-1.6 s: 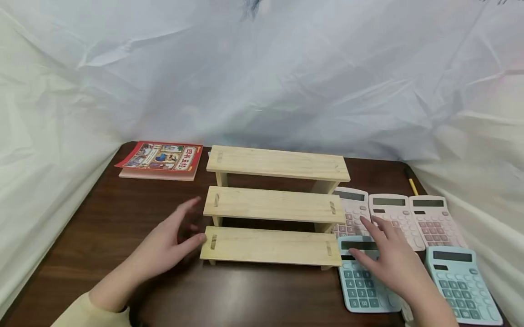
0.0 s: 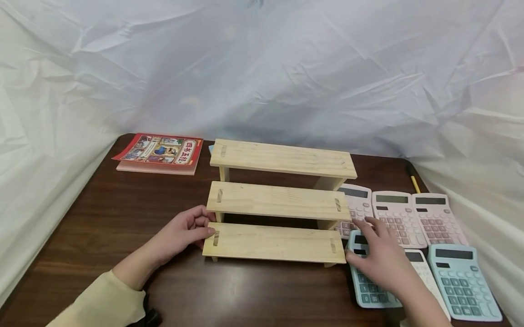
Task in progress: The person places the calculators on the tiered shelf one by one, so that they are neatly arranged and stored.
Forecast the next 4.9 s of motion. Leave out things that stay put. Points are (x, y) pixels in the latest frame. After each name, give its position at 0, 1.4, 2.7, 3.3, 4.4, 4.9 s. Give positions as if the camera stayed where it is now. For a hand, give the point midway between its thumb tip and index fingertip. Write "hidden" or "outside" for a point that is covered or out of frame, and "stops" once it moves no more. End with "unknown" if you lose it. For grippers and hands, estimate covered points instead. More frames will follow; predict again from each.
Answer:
light blue calculator: (376, 268) (330, 187) (331, 170) (316, 163) (276, 154) (262, 149)
right hand: (353, 238) (321, 154) (320, 159) (314, 181) (288, 184) (283, 179)

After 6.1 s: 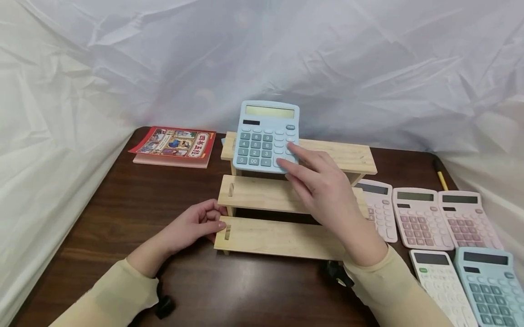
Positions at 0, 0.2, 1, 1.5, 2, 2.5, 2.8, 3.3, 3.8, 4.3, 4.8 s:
pink calculator: (375, 211) (375, 211) (375, 211) (375, 211) (375, 211) (375, 210) (373, 210) (376, 210) (375, 202) (394, 187) (403, 180)
right hand: (285, 171) (284, 170) (343, 173) (365, 176) (378, 174) (360, 192) (356, 196) (351, 193) (362, 180) (388, 165) (408, 157)

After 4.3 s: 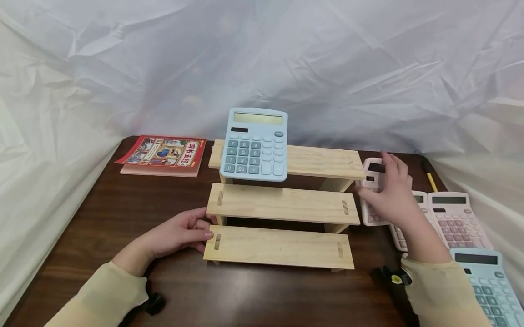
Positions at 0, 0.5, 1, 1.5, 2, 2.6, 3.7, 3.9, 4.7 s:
pink calculator: (381, 192) (388, 185) (380, 187) (363, 177) (350, 169) (330, 162) (321, 152) (321, 152) (319, 148)
right hand: (377, 168) (395, 160) (383, 166) (354, 160) (338, 165) (330, 184) (329, 179) stops

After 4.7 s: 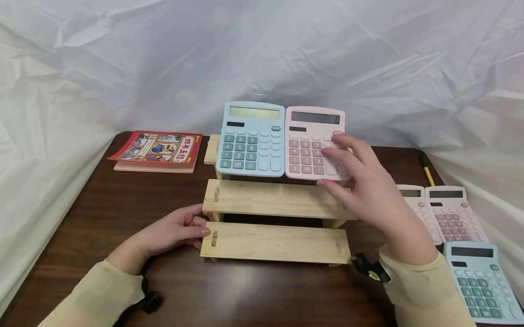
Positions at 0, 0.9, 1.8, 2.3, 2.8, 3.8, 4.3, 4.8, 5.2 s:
pink calculator: (411, 214) (411, 214) (411, 214) (411, 216) (403, 213) (392, 209) (401, 217) (387, 232) (362, 235)
right hand: (326, 170) (349, 175) (400, 186) (401, 194) (389, 191) (382, 189) (384, 193) (366, 220) (345, 227)

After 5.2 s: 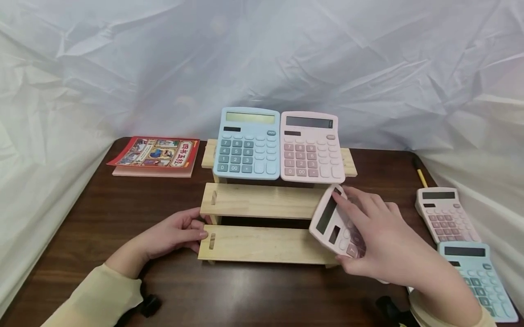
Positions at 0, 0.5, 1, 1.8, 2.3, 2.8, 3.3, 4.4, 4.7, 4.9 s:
pink calculator: (350, 232) (336, 229) (318, 225) (294, 214) (284, 206) (273, 203) (264, 196) (247, 190) stops
right hand: (339, 228) (324, 227) (316, 239) (317, 235) (305, 234) (298, 231) (286, 226) (268, 223) (272, 228) (282, 231)

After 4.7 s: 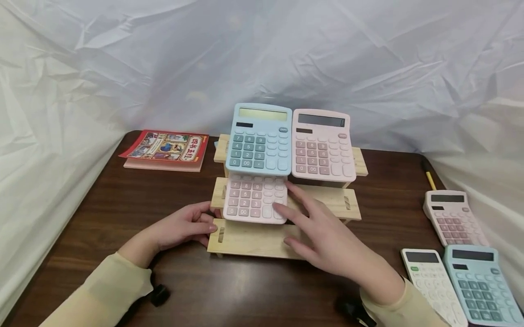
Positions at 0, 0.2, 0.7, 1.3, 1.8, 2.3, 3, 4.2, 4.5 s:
white calculator: (431, 286) (431, 286) (431, 286) (431, 286) (432, 288) (427, 288) (421, 288) (367, 226) (356, 223)
right hand: (282, 224) (292, 227) (338, 237) (412, 251) (421, 262) (410, 268) (406, 272) (352, 218) (344, 216)

